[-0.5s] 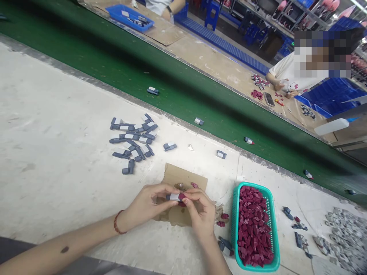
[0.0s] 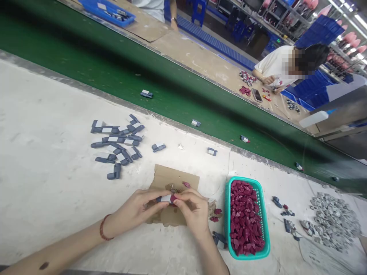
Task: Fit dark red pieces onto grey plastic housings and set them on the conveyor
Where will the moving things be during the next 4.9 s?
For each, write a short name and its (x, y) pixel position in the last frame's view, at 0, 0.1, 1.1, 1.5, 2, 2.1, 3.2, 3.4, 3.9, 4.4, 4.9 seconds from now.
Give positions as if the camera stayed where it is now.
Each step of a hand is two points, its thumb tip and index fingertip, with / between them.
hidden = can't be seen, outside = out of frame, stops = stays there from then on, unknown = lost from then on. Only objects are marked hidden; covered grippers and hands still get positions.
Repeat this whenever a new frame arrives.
grey plastic housing: (165, 199) (167, 200) (223, 135) (228, 134) (233, 140) stops
grey plastic housing: (196, 123) (196, 123) (196, 123) (202, 124) (186, 148) stops
grey plastic housing: (147, 94) (147, 94) (147, 94) (147, 94) (187, 111) (188, 112) (198, 117) (185, 130) (155, 169) (150, 177) (152, 177)
dark red plastic piece: (173, 199) (176, 200) (227, 136) (231, 138) (239, 143) stops
dark red plastic piece: hidden hidden hidden hidden (241, 202) (239, 205) (179, 192) (175, 194) (174, 193) (170, 194) (178, 189)
left hand: (168, 202)/(175, 198) (168, 203)/(174, 198) (210, 131)/(213, 127) (214, 133)/(217, 133) (183, 119)/(188, 114) unknown
right hand: (175, 198)/(172, 199) (174, 198)/(170, 199) (237, 208)/(230, 200) (239, 209)/(231, 201) (243, 205)/(241, 197) (240, 205)/(237, 199) (180, 192)/(172, 193) (178, 194)/(169, 197) (179, 195)/(169, 197) (177, 196)/(167, 197) (182, 192)/(175, 195)

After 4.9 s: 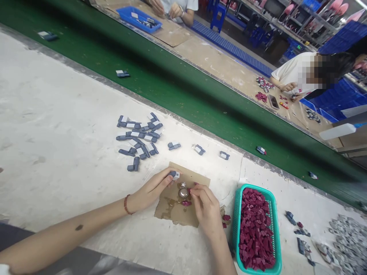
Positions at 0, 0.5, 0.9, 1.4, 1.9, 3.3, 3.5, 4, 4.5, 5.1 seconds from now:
grey plastic housing: (174, 175) (177, 183) (170, 191) (169, 195) (175, 192) (221, 133) (228, 126) stops
grey plastic housing: (122, 74) (122, 74) (122, 74) (122, 74) (122, 74) (122, 74) (122, 74) (192, 109) (174, 168) (180, 163)
dark red plastic piece: (191, 190) (192, 191) (183, 196) (176, 198) (184, 194) (227, 134) (232, 125) stops
dark red plastic piece: hidden hidden hidden hidden hidden hidden (294, 234) (228, 213) (179, 189) (187, 178)
left hand: (173, 175)/(182, 176) (180, 188)/(181, 191) (180, 184)/(177, 190) (181, 185)/(175, 192) (181, 197)/(187, 194) (211, 135)/(212, 132) (210, 123)/(210, 118) (192, 112)/(191, 110) (185, 170)/(182, 175) (186, 175)/(185, 176)
right hand: (195, 193)/(187, 195) (196, 192)/(195, 192) (190, 196)/(185, 198) (186, 200)/(176, 202) (188, 195)/(183, 195) (266, 215)/(258, 212) (270, 221)/(261, 216) (215, 197)/(207, 196) (186, 190)/(182, 200) (190, 188)/(186, 200)

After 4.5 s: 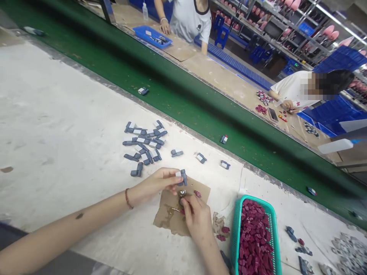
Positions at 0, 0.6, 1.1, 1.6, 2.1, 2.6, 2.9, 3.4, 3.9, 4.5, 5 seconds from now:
grey plastic housing: (181, 177) (185, 171) (187, 174) (186, 181) (187, 183) (183, 186) (186, 191) (210, 165) (227, 133) stops
grey plastic housing: (143, 91) (143, 91) (143, 91) (143, 91) (143, 91) (143, 91) (143, 91) (143, 91) (175, 123) (201, 149) (182, 173)
dark red plastic piece: (183, 197) (191, 187) (196, 185) (191, 177) (189, 180) (189, 186) (193, 191) (216, 166) (231, 135) stops
dark red plastic piece: hidden hidden hidden hidden hidden hidden hidden hidden (254, 211) (199, 198) (184, 200)
left hand: (187, 179)/(183, 183) (187, 183)/(186, 184) (183, 186)/(190, 186) (184, 194)/(188, 194) (184, 196)/(187, 199) (184, 198)/(183, 200) (180, 201)/(180, 202) (199, 169)/(194, 165) (209, 132)/(211, 128) (198, 140)/(199, 154) (180, 178)/(183, 188)
right hand: (186, 199)/(182, 209) (190, 196)/(186, 209) (198, 193)/(193, 203) (193, 191)/(187, 196) (189, 193)/(182, 198) (190, 194)/(185, 205) (188, 195)/(182, 210) (251, 216)/(245, 213) (256, 216)/(253, 215) (200, 198)/(198, 192) (188, 201)/(180, 200)

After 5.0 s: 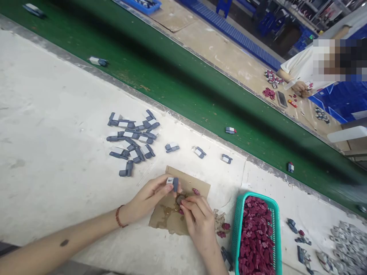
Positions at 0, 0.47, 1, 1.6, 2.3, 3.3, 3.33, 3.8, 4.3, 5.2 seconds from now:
grey plastic housing: (173, 183) (175, 184) (177, 187) (180, 200) (176, 205) (206, 124) (207, 122) (270, 157) stops
grey plastic housing: (98, 61) (98, 61) (98, 61) (98, 61) (98, 61) (98, 61) (98, 61) (184, 109) (196, 168) (169, 182)
dark red plastic piece: (181, 203) (182, 196) (187, 198) (190, 198) (182, 204) (237, 129) (235, 127) (239, 132) stops
dark red plastic piece: hidden hidden hidden hidden hidden hidden hidden (257, 215) (210, 204) (184, 200)
left hand: (174, 182)/(179, 190) (176, 187)/(179, 183) (176, 189)/(182, 186) (178, 200)/(183, 201) (177, 205)/(182, 207) (211, 126)/(209, 125) (210, 124)/(208, 123) (178, 110)/(181, 109) (190, 160)/(186, 158) (177, 190)/(179, 179)
right hand: (185, 205)/(176, 203) (186, 203)/(178, 201) (192, 202)/(188, 201) (191, 200)/(193, 200) (186, 207)/(183, 208) (254, 210)/(247, 208) (254, 210)/(247, 208) (258, 220)/(258, 212) (213, 203)/(211, 202) (185, 205)/(175, 203)

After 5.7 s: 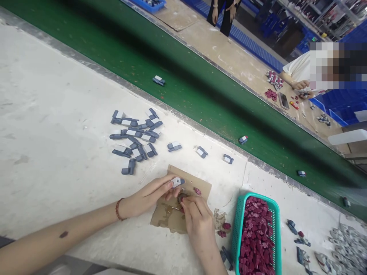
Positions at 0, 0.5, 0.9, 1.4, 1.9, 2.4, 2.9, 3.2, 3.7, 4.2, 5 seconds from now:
grey plastic housing: (177, 182) (177, 189) (176, 195) (175, 197) (177, 204) (194, 114) (208, 115) stops
grey plastic housing: (159, 80) (159, 80) (159, 80) (159, 80) (159, 80) (159, 80) (212, 115) (216, 120) (213, 177) (180, 184) (181, 181)
dark red plastic piece: (182, 198) (191, 198) (189, 197) (184, 197) (185, 205) (184, 109) (192, 111) (198, 112) (211, 114) stops
dark red plastic piece: hidden hidden hidden hidden hidden hidden hidden (269, 242) (245, 232) (186, 205) (185, 200)
left hand: (177, 182)/(186, 188) (179, 193)/(184, 194) (178, 198)/(184, 199) (179, 202)/(182, 205) (181, 207)/(178, 211) (183, 113)/(180, 111) (204, 116)/(208, 111) (210, 121)/(211, 115) (203, 162)/(205, 159) (180, 184)/(183, 179) (179, 182)/(187, 178)
right hand: (187, 204)/(177, 204) (194, 200)/(191, 201) (191, 198)/(190, 200) (186, 199)/(183, 199) (186, 205)/(182, 208) (261, 234)/(253, 225) (257, 230)/(248, 227) (257, 233)/(252, 230) (232, 223)/(230, 217) (189, 204)/(182, 206) (189, 205)/(178, 205)

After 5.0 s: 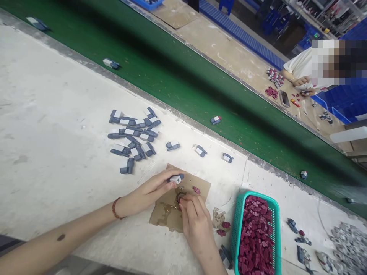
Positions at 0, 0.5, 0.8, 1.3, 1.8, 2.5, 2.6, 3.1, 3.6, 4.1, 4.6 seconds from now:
grey plastic housing: (176, 179) (176, 184) (180, 197) (178, 197) (182, 201) (200, 149) (205, 133) (218, 122) stops
grey plastic housing: (111, 63) (111, 63) (111, 63) (111, 63) (111, 63) (111, 63) (111, 63) (157, 109) (185, 137) (165, 176) (159, 176)
dark red plastic piece: (181, 199) (187, 199) (195, 199) (187, 199) (193, 203) (211, 157) (213, 139) (223, 123) stops
dark red plastic piece: hidden hidden hidden hidden hidden hidden hidden hidden (248, 226) (182, 199) (179, 197)
left hand: (177, 181)/(185, 176) (179, 187)/(181, 185) (181, 199)/(185, 196) (181, 201)/(185, 198) (180, 203)/(183, 198) (195, 146)/(193, 143) (201, 131)/(199, 129) (183, 110)/(185, 105) (186, 125)/(187, 137) (177, 180)/(179, 183) (173, 182)/(179, 172)
right hand: (188, 203)/(176, 204) (191, 200)/(187, 202) (197, 200)/(198, 199) (189, 200)/(189, 200) (192, 203)/(189, 205) (261, 218)/(252, 211) (259, 218)/(250, 212) (261, 219)/(253, 217) (254, 225)/(244, 223) (185, 198)/(181, 205) (181, 196)/(176, 205)

